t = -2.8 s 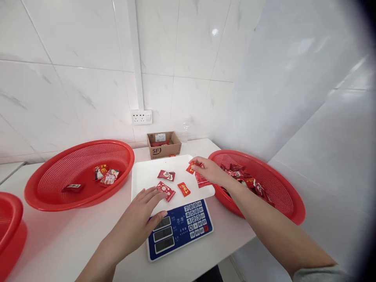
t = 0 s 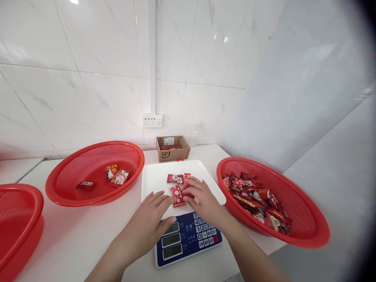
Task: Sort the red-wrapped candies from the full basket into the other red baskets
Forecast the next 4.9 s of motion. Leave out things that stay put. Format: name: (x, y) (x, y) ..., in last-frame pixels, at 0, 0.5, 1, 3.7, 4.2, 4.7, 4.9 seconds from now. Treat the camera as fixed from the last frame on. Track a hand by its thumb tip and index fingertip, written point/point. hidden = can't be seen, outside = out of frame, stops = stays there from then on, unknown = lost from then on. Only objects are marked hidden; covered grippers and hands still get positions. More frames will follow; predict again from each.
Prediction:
red basket with a few candies: (96, 173) (96, 173) (96, 173) hidden hidden outside outside
red perforated plastic basket: (18, 224) (18, 224) (18, 224) hidden hidden (93, 177) (95, 176)
small orange-red candy: hidden (199, 194) (200, 195) (195, 185) stops
right hand: (185, 196)/(181, 195) (193, 194)/(189, 184) (201, 196)/(195, 189) (241, 204)/(236, 195) stops

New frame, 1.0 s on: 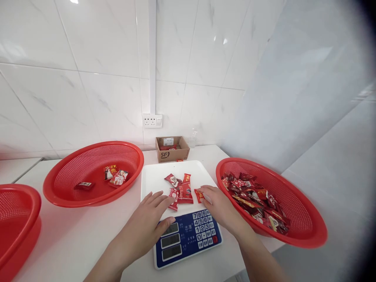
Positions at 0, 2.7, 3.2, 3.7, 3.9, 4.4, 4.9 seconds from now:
red basket with a few candies: (95, 174) hidden hidden outside stops
red perforated plastic basket: (16, 224) hidden hidden (92, 178) (93, 177) (103, 173) (102, 173)
small orange-red candy: (200, 196) (194, 186) stops
right hand: (200, 197)/(194, 190) (241, 205)/(235, 196) (239, 207)/(234, 195) (238, 207)/(234, 195) (238, 206)/(233, 195) (232, 200)/(224, 191) (224, 189)/(216, 183)

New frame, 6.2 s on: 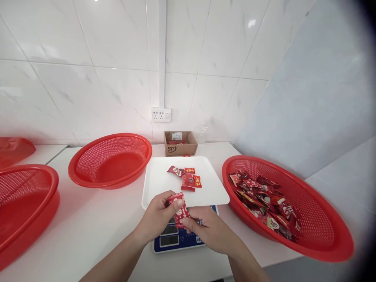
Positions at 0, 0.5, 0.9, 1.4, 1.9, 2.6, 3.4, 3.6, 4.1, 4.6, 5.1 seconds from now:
red polka-dot candy packet: (180, 210) (183, 212) (176, 206) (127, 160) (119, 169) stops
dark red candy with white label: (176, 171) (176, 171) (176, 171) (176, 171) (176, 171) (176, 171) (176, 171) (177, 172) (166, 162) (121, 173) (121, 173)
small orange-red candy: (197, 182) (197, 182) (197, 182) (197, 182) (197, 182) (197, 182) (198, 184) (199, 186) (198, 183) (181, 185) (188, 191)
red square candy packet: (189, 182) (189, 182) (189, 182) (188, 182) (189, 181) (179, 203) (134, 175) (126, 169) (126, 169) hidden hidden
left hand: (185, 199)/(180, 209) (184, 207)/(177, 218) (185, 212)/(178, 211) (133, 163)/(126, 157) (173, 187)/(175, 182) (185, 206)/(178, 212) (140, 165)/(141, 155) (169, 181)/(178, 173) (165, 163)/(169, 163) (174, 182)/(175, 175) (174, 190)/(178, 195)
right hand: (182, 218)/(189, 234) (184, 213)/(190, 226) (178, 204)/(183, 222) (189, 188)/(187, 188) (189, 183)/(185, 177) (180, 194)/(188, 206) (198, 187)/(195, 179) (197, 187)/(192, 181) (198, 181)/(194, 181) (186, 180)/(182, 182) (194, 171)/(189, 170)

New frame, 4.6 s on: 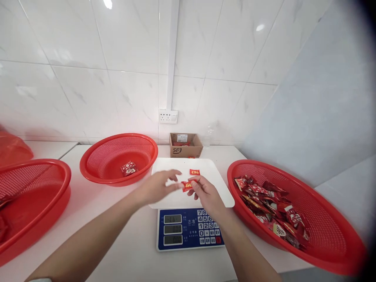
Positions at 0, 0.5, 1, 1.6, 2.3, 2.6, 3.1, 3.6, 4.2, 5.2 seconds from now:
small orange-red candy: (187, 186) (194, 192) (195, 195) (194, 184) (189, 186) (189, 187) (184, 183) (194, 198) (188, 196) (148, 160)
small orange-red candy: (194, 172) (193, 172) (199, 172) (205, 183) (193, 197) (193, 192) (202, 187) (195, 187) (194, 196) (148, 163)
left hand: (180, 182)/(181, 175) (180, 190)/(183, 195) (198, 197)/(199, 195) (191, 182)/(194, 187) (193, 186)/(198, 193) (191, 187)/(195, 195) (186, 181)/(191, 186) (203, 195)/(208, 202) (195, 190)/(197, 200) (149, 153)/(150, 158)
right hand: (192, 180)/(188, 183) (199, 172)/(194, 172) (201, 169)/(196, 167) (206, 176)/(203, 176) (195, 186)/(190, 182) (189, 192)/(190, 201) (208, 185)/(205, 188) (202, 185)/(200, 191) (199, 189)/(198, 196) (193, 198)/(195, 212)

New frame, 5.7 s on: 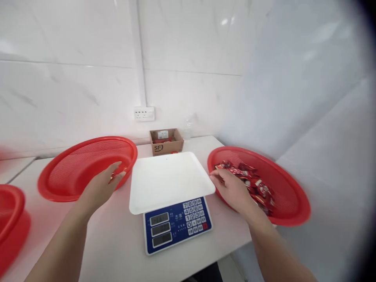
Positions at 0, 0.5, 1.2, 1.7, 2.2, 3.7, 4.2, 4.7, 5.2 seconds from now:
dark red packet with checkered ends: hidden hidden (236, 156) (237, 151) (189, 151) (176, 176) (182, 174) (156, 190) (144, 183)
small dark red candy packet: hidden hidden hidden hidden (192, 170) (163, 171) stops
gold and red candy packet: hidden hidden hidden hidden hidden hidden hidden (215, 171) (224, 172)
left hand: (124, 171)/(121, 164) (146, 178)/(144, 168) (144, 182)/(145, 173) (144, 184)/(147, 174) (145, 186)/(150, 177) (148, 189)/(151, 178) (150, 192)/(153, 180) (158, 192)/(161, 190) (148, 181)/(148, 180)
right hand: (213, 177)/(210, 177) (225, 190)/(216, 182) (236, 161)/(233, 159) (238, 158)/(235, 158) (191, 159)/(188, 159) (173, 170)/(167, 166) (182, 177)/(178, 172) (168, 194)/(162, 178) (227, 173)/(228, 172)

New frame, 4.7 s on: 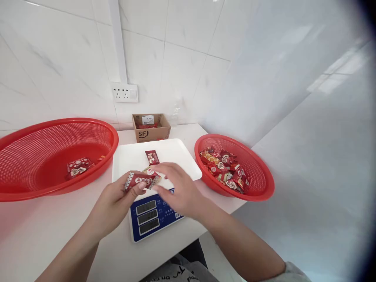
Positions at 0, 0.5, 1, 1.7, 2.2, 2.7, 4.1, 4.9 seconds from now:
dark red packet with checkered ends: (141, 181) (126, 174) (115, 175) (112, 172) (114, 173) (126, 178) (123, 180) (117, 178)
gold and red candy packet: (207, 157) (208, 158) (199, 138) (167, 161) stops
red and white candy packet: hidden hidden hidden hidden hidden hidden (178, 159) (157, 169)
left hand: (144, 182)/(147, 179) (131, 171)/(132, 169) (119, 171)/(122, 170) (116, 168)/(118, 163) (118, 171)/(120, 164) (131, 177)/(131, 170) (130, 178)/(131, 172) (121, 178)/(124, 169)
right hand: (156, 184)/(148, 167) (210, 159)/(211, 158) (209, 140)/(204, 140) (164, 169)/(163, 157) (170, 166)/(164, 156) unknown

